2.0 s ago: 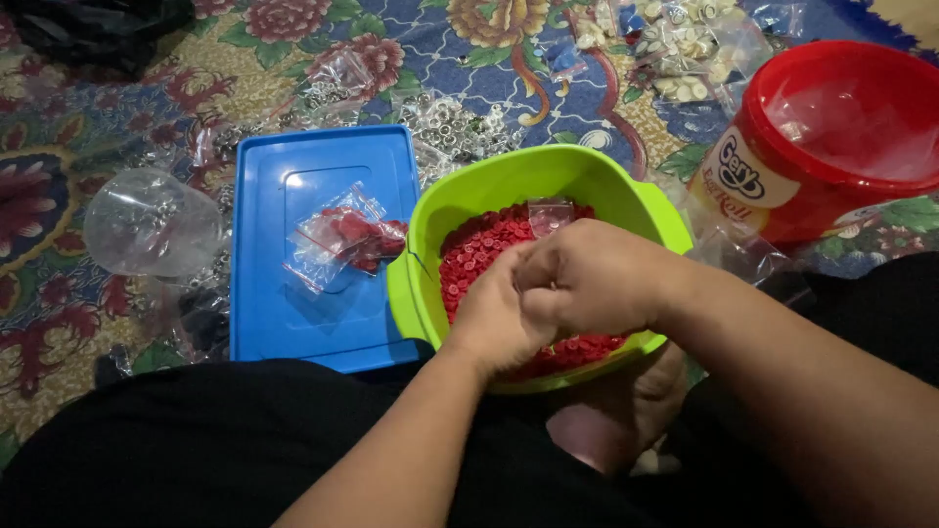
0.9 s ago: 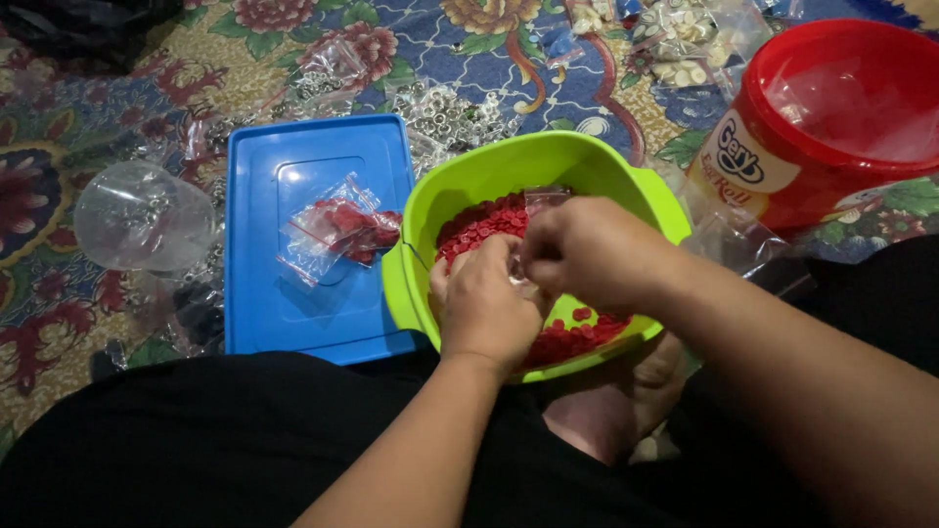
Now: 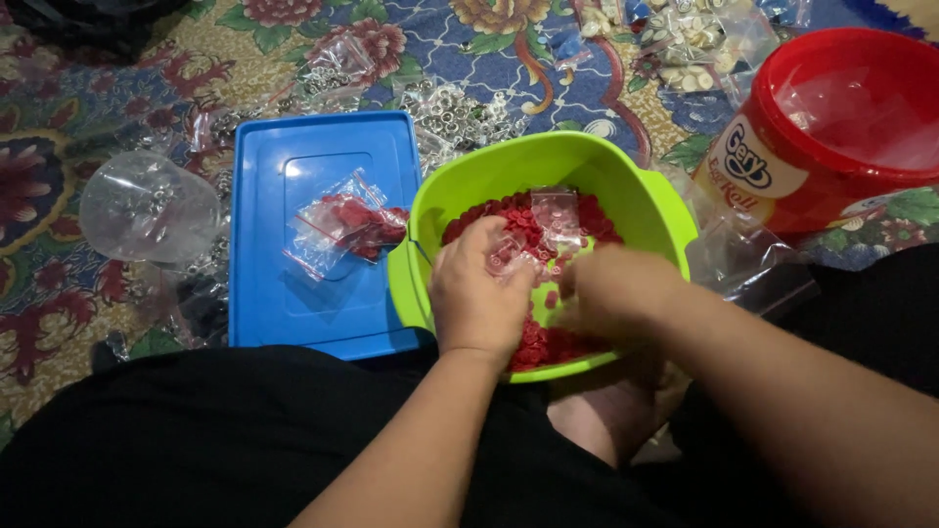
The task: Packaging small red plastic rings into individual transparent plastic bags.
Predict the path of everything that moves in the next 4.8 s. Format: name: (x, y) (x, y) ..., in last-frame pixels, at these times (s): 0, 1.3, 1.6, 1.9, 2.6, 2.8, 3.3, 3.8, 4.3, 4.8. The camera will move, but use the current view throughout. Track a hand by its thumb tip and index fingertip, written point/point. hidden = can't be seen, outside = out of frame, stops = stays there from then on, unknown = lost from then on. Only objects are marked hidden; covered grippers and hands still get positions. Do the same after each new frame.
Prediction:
small clear zip bag: (511, 257) (510, 257) (521, 270) (502, 252) (512, 256) (514, 261) (514, 260) (512, 261) (523, 262) (522, 272)
right hand: (562, 320)/(564, 305) (587, 325)/(592, 317) (538, 248)/(537, 247) (570, 282)/(577, 274) (590, 322)/(601, 314) (567, 269)/(571, 276) (551, 233)/(550, 228) (604, 318)/(608, 303) (552, 242)/(551, 240) (517, 267)/(520, 272)

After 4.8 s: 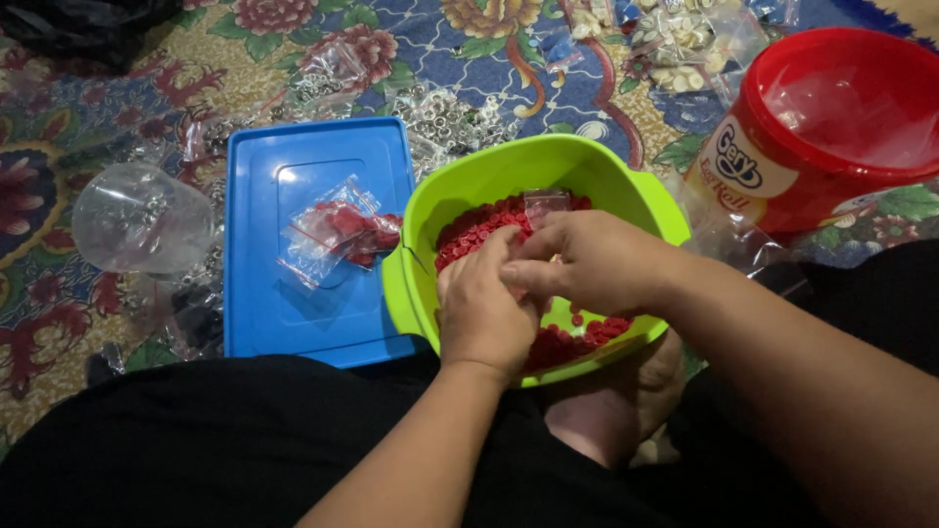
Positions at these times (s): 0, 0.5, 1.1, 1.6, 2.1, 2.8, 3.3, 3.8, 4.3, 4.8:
small clear zip bag: (519, 279) (519, 269) (512, 256) (513, 262) (518, 267) (517, 282) (500, 260) (506, 260) (515, 265) (506, 280)
left hand: (538, 291)/(513, 234) (548, 283)/(497, 210) (533, 276)/(507, 246) (528, 279)/(491, 238) (535, 280)/(506, 244) (539, 291)/(521, 261) (525, 268)/(493, 239) (527, 275)/(494, 241) (528, 280)/(507, 245) (522, 282)/(511, 252)
right hand: (514, 274)/(517, 278) (546, 266)/(534, 266) (595, 337)/(589, 314) (588, 335)/(600, 319) (525, 245)/(515, 238) (518, 259)/(507, 255) (577, 335)/(574, 323) (565, 337)/(599, 318) (546, 257)/(544, 258) (515, 266)/(509, 262)

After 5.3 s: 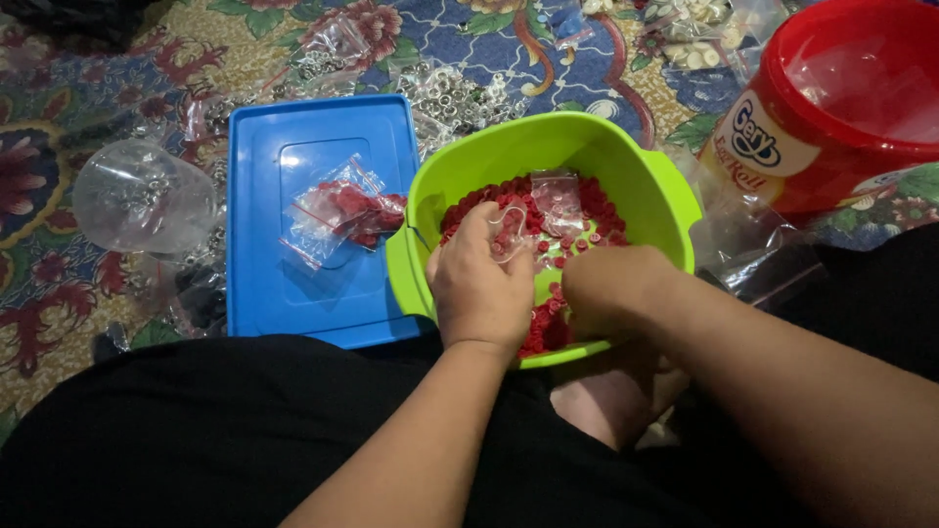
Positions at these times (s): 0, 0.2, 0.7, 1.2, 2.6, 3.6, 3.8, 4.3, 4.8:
left hand: (526, 252)/(497, 208) (529, 253)/(499, 212) (522, 255)/(502, 214) (529, 253)/(502, 210) (523, 257)/(502, 211) (518, 250)/(485, 203) (521, 252)/(489, 207) (532, 261)/(509, 219) (515, 246)/(472, 197)
right hand: (588, 331)/(601, 319) (592, 318)/(589, 299) (533, 208)/(524, 206) (569, 280)/(581, 275) (544, 217)/(531, 218) (549, 320)/(545, 320) (546, 231)/(538, 234) (509, 215)/(497, 214) (555, 327)/(549, 328)

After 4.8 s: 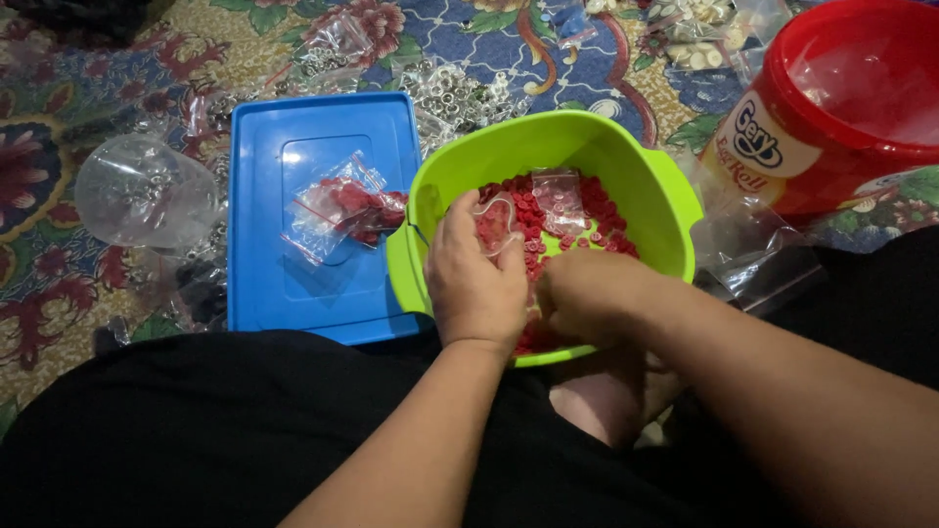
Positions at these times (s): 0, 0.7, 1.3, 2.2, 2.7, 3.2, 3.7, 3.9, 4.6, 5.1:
small clear zip bag: (494, 224) (495, 226) (500, 224) (501, 225) (505, 230) stops
left hand: (518, 244)/(475, 194) (514, 241)/(476, 193) (510, 240)/(481, 193) (518, 244)/(483, 195) (516, 247)/(486, 200) (532, 254)/(499, 210) (526, 249)/(492, 203) (531, 250)/(499, 208) (523, 249)/(488, 205) (521, 251)/(491, 208)
right hand: (556, 325)/(550, 327) (553, 333)/(544, 334) (544, 193)/(533, 182) (563, 335)/(567, 323) (538, 192)/(536, 193) (526, 202)/(510, 184) (554, 187)/(537, 174) (520, 215)/(502, 198) (565, 324)/(561, 321) (531, 187)/(515, 171)

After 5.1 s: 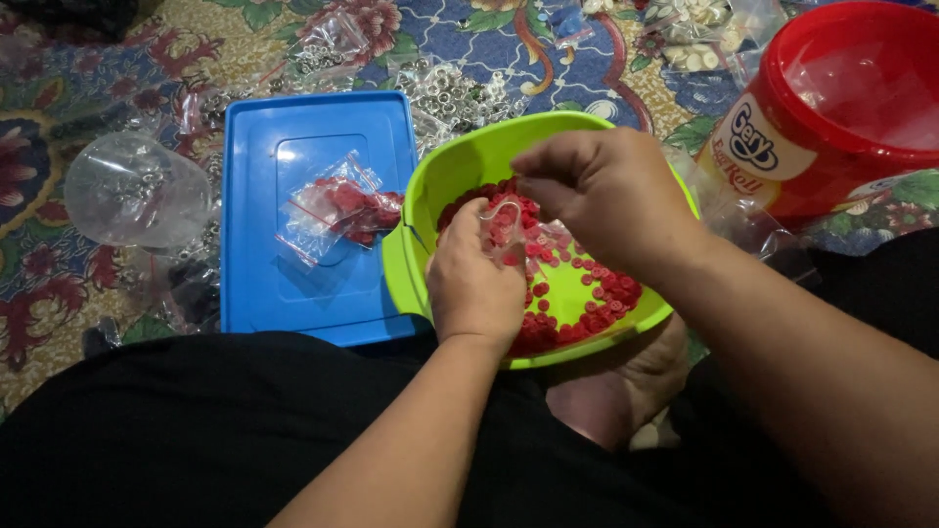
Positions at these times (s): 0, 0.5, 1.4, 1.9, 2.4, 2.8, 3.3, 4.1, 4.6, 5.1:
right hand: (526, 185)/(510, 170) (513, 195)/(507, 185) (516, 200)/(508, 204) (557, 333)/(556, 325) (556, 267)/(564, 276) (526, 184)/(526, 191) (511, 188)/(498, 185) (544, 310)/(549, 306) (517, 202)/(505, 194) (588, 317)/(599, 315)

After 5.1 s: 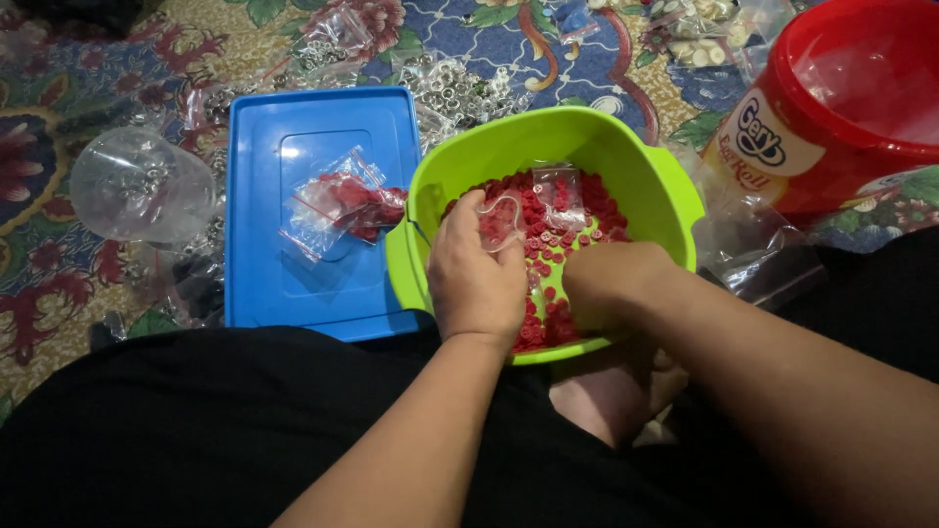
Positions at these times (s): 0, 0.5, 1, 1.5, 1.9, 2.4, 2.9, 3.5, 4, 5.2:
small clear zip bag: (499, 221) (498, 228) (499, 225) (497, 223) (497, 223) (493, 224) (487, 218) (486, 171) (460, 153) (485, 206)
left hand: (517, 242)/(481, 193) (513, 241)/(486, 200) (518, 245)/(483, 198) (516, 240)/(479, 194) (515, 243)/(478, 196) (515, 241)/(476, 199) (504, 235)/(465, 194) (477, 166)/(445, 136) (436, 147)/(411, 106) (480, 219)/(463, 169)
right hand: (591, 312)/(603, 311) (520, 219)/(519, 219) (542, 197)/(543, 201) (560, 281)/(571, 287) (531, 190)/(517, 190) (545, 328)/(530, 325) (535, 195)/(533, 184) (555, 169)/(532, 184) (553, 164)/(569, 160) (539, 217)/(539, 219)

